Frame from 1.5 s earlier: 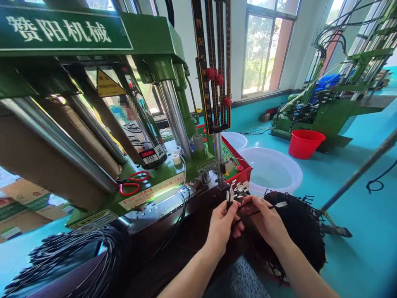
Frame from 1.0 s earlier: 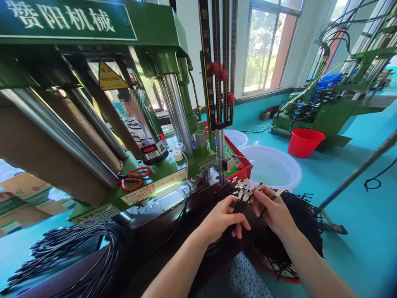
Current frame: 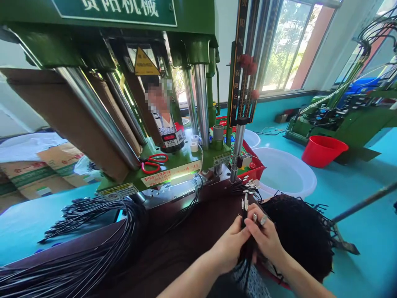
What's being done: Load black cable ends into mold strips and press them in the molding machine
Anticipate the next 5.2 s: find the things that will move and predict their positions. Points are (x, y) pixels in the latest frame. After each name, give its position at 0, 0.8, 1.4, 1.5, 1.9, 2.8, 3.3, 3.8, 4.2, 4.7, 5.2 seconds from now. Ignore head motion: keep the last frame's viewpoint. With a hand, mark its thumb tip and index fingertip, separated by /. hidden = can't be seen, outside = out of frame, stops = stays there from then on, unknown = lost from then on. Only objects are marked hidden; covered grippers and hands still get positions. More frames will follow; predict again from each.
slotted metal mold strip: (180, 197) (180, 197) (180, 197) (180, 197) (191, 190) (229, 199) (233, 197) (226, 199) (229, 201) (225, 203) (229, 202)
bunch of black cables: (246, 222) (250, 235) (242, 232) (239, 226) (207, 235) (229, 227) (221, 225) (224, 226) (210, 227) (221, 227) (215, 228)
left hand: (254, 224)/(254, 223) (266, 227)/(265, 234) (249, 214)/(249, 224) (243, 210)/(243, 221) (211, 216)/(213, 225) (238, 219)/(236, 221) (225, 206)/(225, 215) (238, 214)/(230, 221) (217, 202)/(217, 210) (232, 212)/(224, 217) (211, 203)/(215, 205)
right hand: (248, 217)/(251, 224) (244, 209)/(235, 209) (227, 206)/(217, 208) (224, 201)/(215, 203) (218, 186)/(212, 185) (240, 210)/(234, 204) (244, 209)/(238, 201) (239, 213)/(234, 205) stops

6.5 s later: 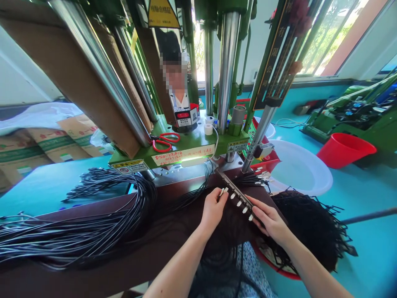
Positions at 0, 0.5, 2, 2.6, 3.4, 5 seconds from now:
slotted metal mold strip: (239, 195) (237, 195) (244, 204) (211, 201) stops
bunch of black cables: (230, 219) (229, 220) (239, 228) (217, 215) (222, 218) (222, 218)
bunch of black cables: (201, 189) (201, 189) (201, 189) (201, 189) (201, 189) (205, 165)
left hand: (227, 192)/(223, 201) (227, 193)/(225, 202) (225, 204)/(226, 208) (191, 191)/(196, 191) (193, 177)/(196, 182) (200, 156)/(202, 154)
right hand: (252, 206)/(244, 196) (251, 208)/(242, 198) (261, 218)/(250, 205) (223, 197)/(220, 197) (201, 145)/(200, 144) (219, 160)/(217, 158)

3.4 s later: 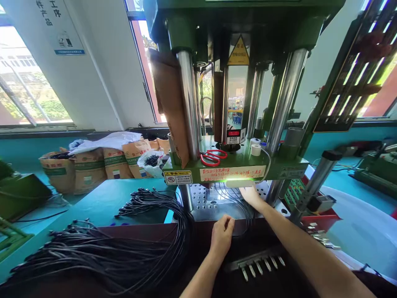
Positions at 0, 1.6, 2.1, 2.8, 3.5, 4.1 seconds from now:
slotted metal mold strip: hidden hidden hidden (231, 189) (246, 216) (241, 216)
bunch of black cables: (267, 283) (267, 283) (267, 283) (267, 283) (267, 283) outside
bunch of black cables: (244, 210) (247, 209) (243, 203) (251, 221) (176, 213) (195, 224)
left hand: (233, 219)/(236, 226) (239, 195)/(240, 194) (237, 192)/(239, 188) (259, 224)/(264, 236) (160, 202)/(157, 201) outside
right hand: (239, 183)/(237, 182) (262, 204)/(258, 202) unknown

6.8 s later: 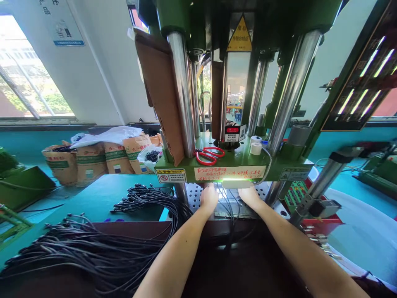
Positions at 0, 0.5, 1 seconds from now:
left hand: (213, 191)/(213, 188) (218, 191)/(218, 188) (223, 187)/(224, 185)
right hand: (235, 187)/(237, 186) (235, 187)/(231, 186) (229, 184)/(229, 183)

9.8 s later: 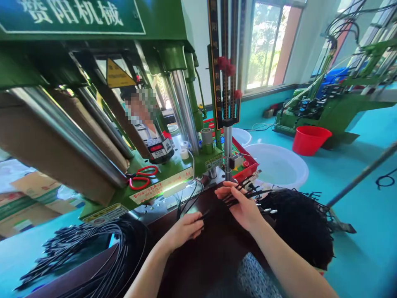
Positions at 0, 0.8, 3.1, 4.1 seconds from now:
bunch of black cables: (218, 206) (220, 261) hidden (223, 241)
left hand: (206, 221)/(200, 230) (226, 268)/(232, 283) unknown
right hand: (233, 188)/(227, 182) (211, 226)/(197, 218) (235, 221)/(227, 214) (236, 222)/(227, 211)

